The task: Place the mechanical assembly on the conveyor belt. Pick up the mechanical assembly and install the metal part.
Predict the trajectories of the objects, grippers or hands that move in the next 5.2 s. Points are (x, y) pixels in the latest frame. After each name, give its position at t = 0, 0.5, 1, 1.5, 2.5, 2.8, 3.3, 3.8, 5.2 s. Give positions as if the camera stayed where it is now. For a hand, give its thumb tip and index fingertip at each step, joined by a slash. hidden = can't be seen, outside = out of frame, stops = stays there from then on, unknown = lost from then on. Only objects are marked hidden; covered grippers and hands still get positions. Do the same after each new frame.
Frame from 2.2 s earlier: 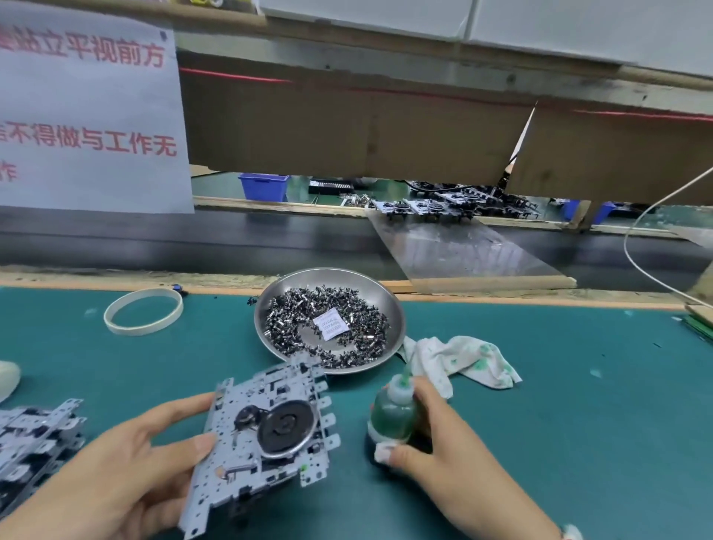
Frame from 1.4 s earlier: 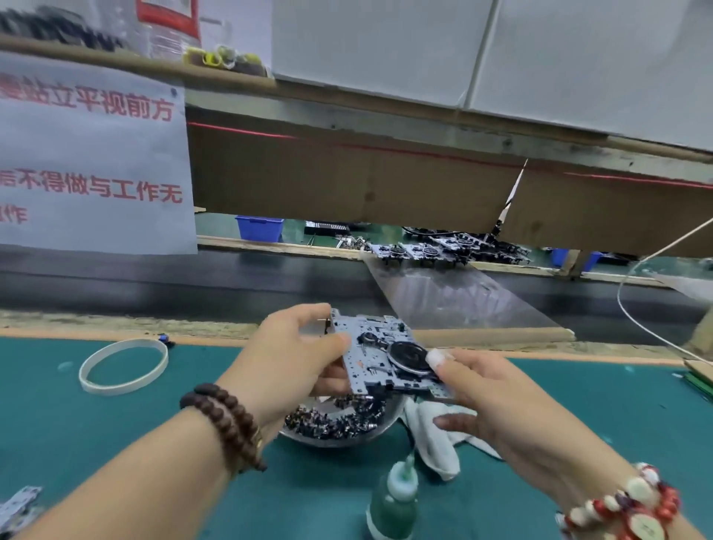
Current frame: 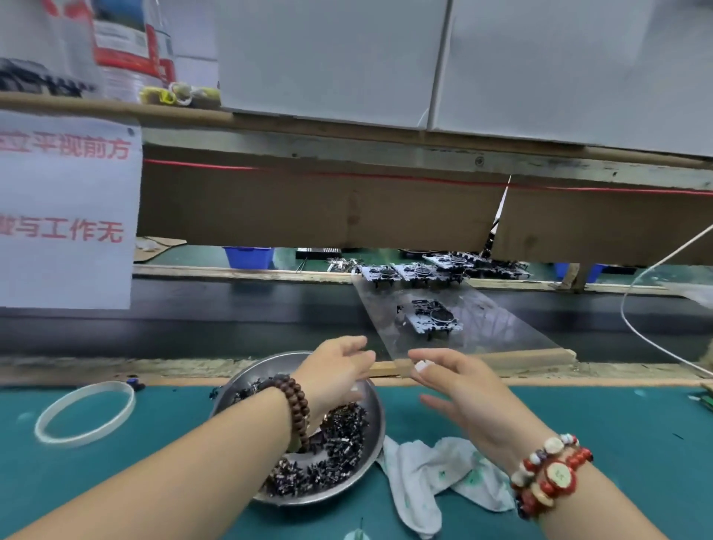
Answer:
small metal part: hidden hidden hidden hidden hidden hidden hidden (315, 422) outside
left hand: (374, 351)/(369, 337) (128, 513)/(195, 516) outside outside outside/(232, 529) outside/(234, 537) (255, 527)/(257, 538) (259, 529)/outside outside
right hand: (411, 362)/(403, 353) (259, 500)/(203, 516) outside outside (309, 459)/(305, 443) (305, 457)/(306, 453) (311, 454)/(317, 451) (308, 425)/(317, 431) outside

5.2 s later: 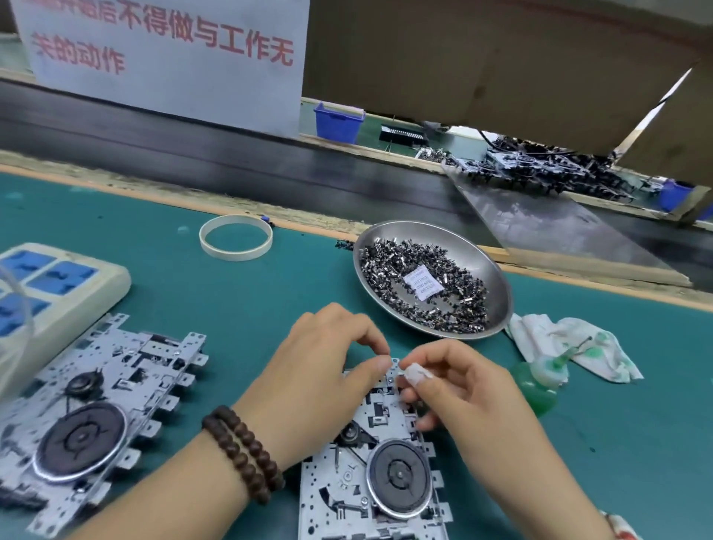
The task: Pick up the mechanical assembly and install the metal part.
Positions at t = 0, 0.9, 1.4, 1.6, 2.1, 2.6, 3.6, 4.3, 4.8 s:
metal cassette mechanism with black flywheel: (370, 462) (367, 464) (367, 460) (369, 459) (369, 458) (370, 441) (363, 451) stops
small metal part: (398, 370) (401, 369) (398, 372) (396, 369) (387, 380) (389, 382) (390, 374) stops
left hand: (397, 349)/(395, 353) (406, 358)/(402, 368) (377, 356)/(385, 351) (377, 351)/(388, 346) (379, 346)/(387, 342) (379, 345)/(384, 348) (392, 358)/(388, 366) stops
right hand: (399, 373)/(398, 376) (396, 378)/(400, 378) (398, 371)/(404, 369) (401, 373)/(401, 370) (382, 382)/(381, 371) (387, 387)/(395, 397) (384, 375)/(388, 383) (384, 387)/(385, 383) (386, 388)/(385, 382)

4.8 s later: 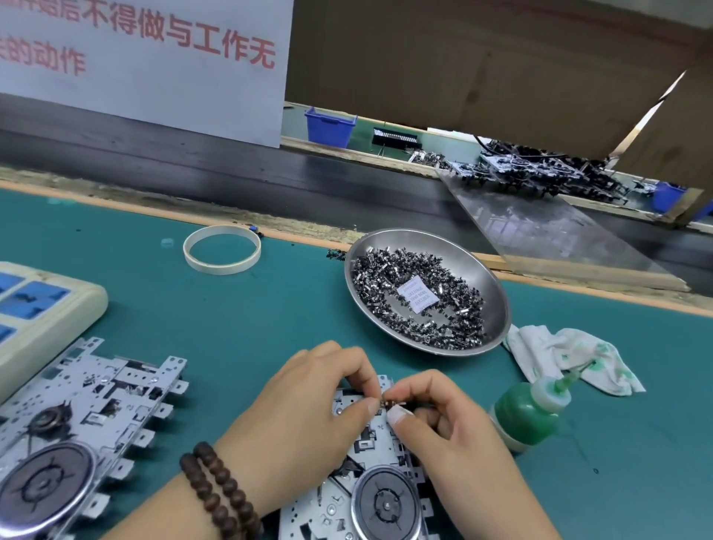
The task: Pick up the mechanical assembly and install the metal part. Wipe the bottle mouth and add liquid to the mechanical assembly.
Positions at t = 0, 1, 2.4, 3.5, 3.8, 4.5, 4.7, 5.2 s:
metal cassette mechanism with black flywheel: (354, 477) (365, 480) (441, 488) (436, 484) stops
green liquid squeeze bottle: (527, 414) (527, 414) (610, 369) (702, 388) (691, 385) (638, 390) (632, 389) (617, 392)
white cloth with green stains: (570, 356) (570, 356) (570, 356) (596, 364) (564, 366) (536, 378) (526, 377) (386, 339)
small metal part: (388, 403) (403, 403) hidden hidden hidden hidden hidden hidden
left hand: (383, 378)/(378, 391) (382, 401)/(413, 400) (434, 372)/(419, 401) (553, 356)/(544, 336) (544, 340)/(544, 346) (519, 366)/(542, 365) (515, 356)/(529, 367) (364, 303)/(353, 302)
right hand: (379, 412)/(378, 407) (391, 421)/(403, 396) (619, 380)/(608, 365) outside/(712, 381) outside/(700, 378) (656, 363)/(651, 383) (645, 363)/(642, 381) (636, 373)/(627, 391)

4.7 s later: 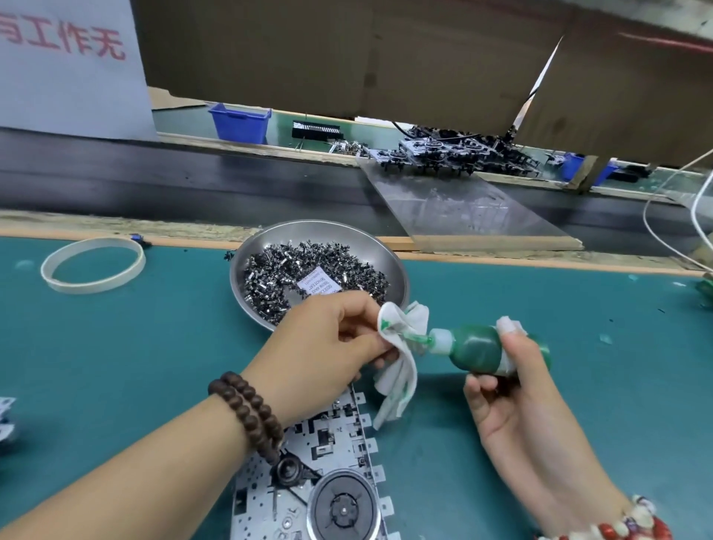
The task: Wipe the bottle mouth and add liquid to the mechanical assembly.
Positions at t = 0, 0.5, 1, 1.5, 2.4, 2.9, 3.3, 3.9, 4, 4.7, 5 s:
metal cassette mechanism with black flywheel: (310, 479) (310, 479) (310, 479) (312, 487) (332, 481) (337, 480) (337, 481) (335, 481) stops
green liquid squeeze bottle: (488, 350) (474, 355) (477, 371) (459, 385) (460, 385) (452, 387) stops
white cloth with green stains: (399, 354) (242, 340) (263, 373) (254, 372) (248, 365) stops
left hand: (394, 334)/(402, 343) (219, 302)/(216, 303) (257, 363)/(277, 354) (266, 390)/(291, 356) (286, 390)/(300, 396) stops
right hand: (503, 323)/(495, 341) (493, 334)/(483, 353) (463, 358)/(461, 369) (453, 372)/(444, 374) (461, 369)/(445, 372) (451, 366)/(436, 371) (452, 365)/(439, 369) (454, 364)/(439, 368) (452, 365)/(439, 370) (455, 361)/(439, 369) (450, 361)/(435, 364)

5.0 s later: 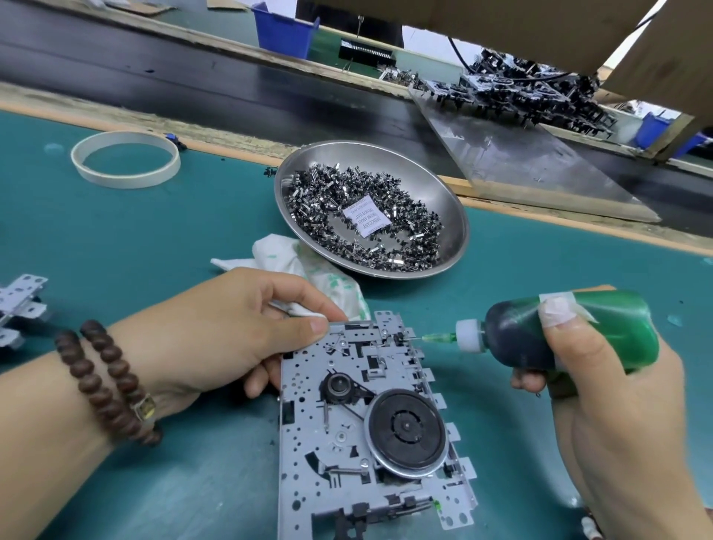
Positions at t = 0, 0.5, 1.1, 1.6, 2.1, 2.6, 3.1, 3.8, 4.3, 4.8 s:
metal cassette mechanism with black flywheel: (368, 418) (377, 414) (374, 415) (376, 414) (377, 414) (381, 412) stops
green liquid squeeze bottle: (561, 332) (541, 329) (480, 335) (482, 345) (496, 347) (525, 336) (495, 354) (486, 364) (493, 357) (489, 358)
white cloth with green stains: (304, 273) (295, 267) (295, 266) (295, 263) (293, 262) stops
left hand: (333, 317)/(346, 325) (344, 307)/(355, 317) (346, 307)/(358, 312) (345, 304)/(356, 312) (345, 305)/(356, 313) (348, 315)/(357, 317) (344, 319)/(357, 316) stops
right hand: (573, 299)/(529, 306) (511, 368)/(504, 330) (476, 429)/(455, 305) (530, 433)/(473, 326) (548, 394)/(475, 316) (499, 315)/(500, 328) (564, 357)/(476, 341) (521, 405)/(453, 348) (480, 364)/(461, 357) (457, 372)/(460, 356)

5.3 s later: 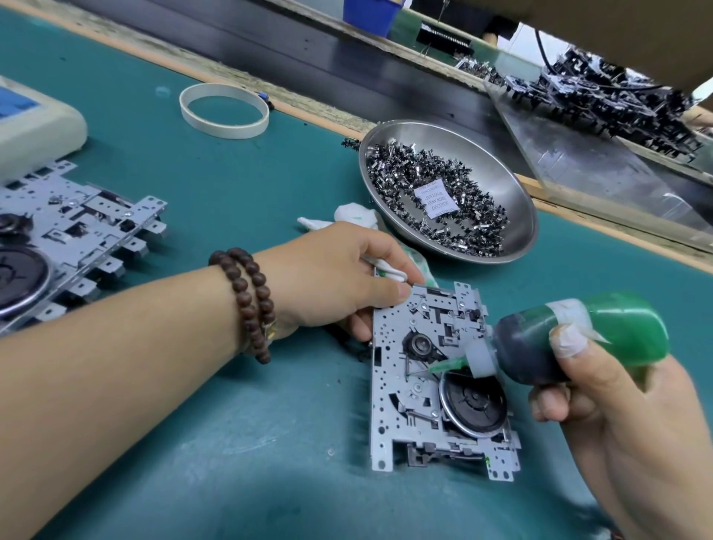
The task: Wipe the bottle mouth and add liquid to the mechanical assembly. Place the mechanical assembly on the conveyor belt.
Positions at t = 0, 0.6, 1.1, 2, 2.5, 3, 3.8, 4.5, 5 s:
metal cassette mechanism with black flywheel: (438, 376) (438, 377) (436, 377) (431, 377) (421, 372) (424, 357) (413, 379) (438, 347) (687, 190)
green liquid squeeze bottle: (572, 338) (573, 339) (662, 315) (655, 314) outside outside (676, 315) (630, 336) (630, 336)
white cloth with green stains: (368, 226) (370, 225) (392, 221) (443, 230) (486, 186) (553, 224) stops
left hand: (410, 290)/(423, 289) (411, 291)/(423, 289) (410, 288)/(425, 287) (409, 284)/(420, 286) (405, 285)/(422, 286) (337, 290)/(368, 245) (367, 387)/(386, 320) (372, 344)/(409, 263) (676, 175)/(641, 33)
right hand: (606, 358)/(543, 317) (602, 358)/(538, 317) (655, 300)/(611, 295) (636, 311)/(609, 309) (687, 299)/(664, 286) (697, 303)/(608, 272) (558, 322)/(587, 291) (535, 358)/(566, 306) outside

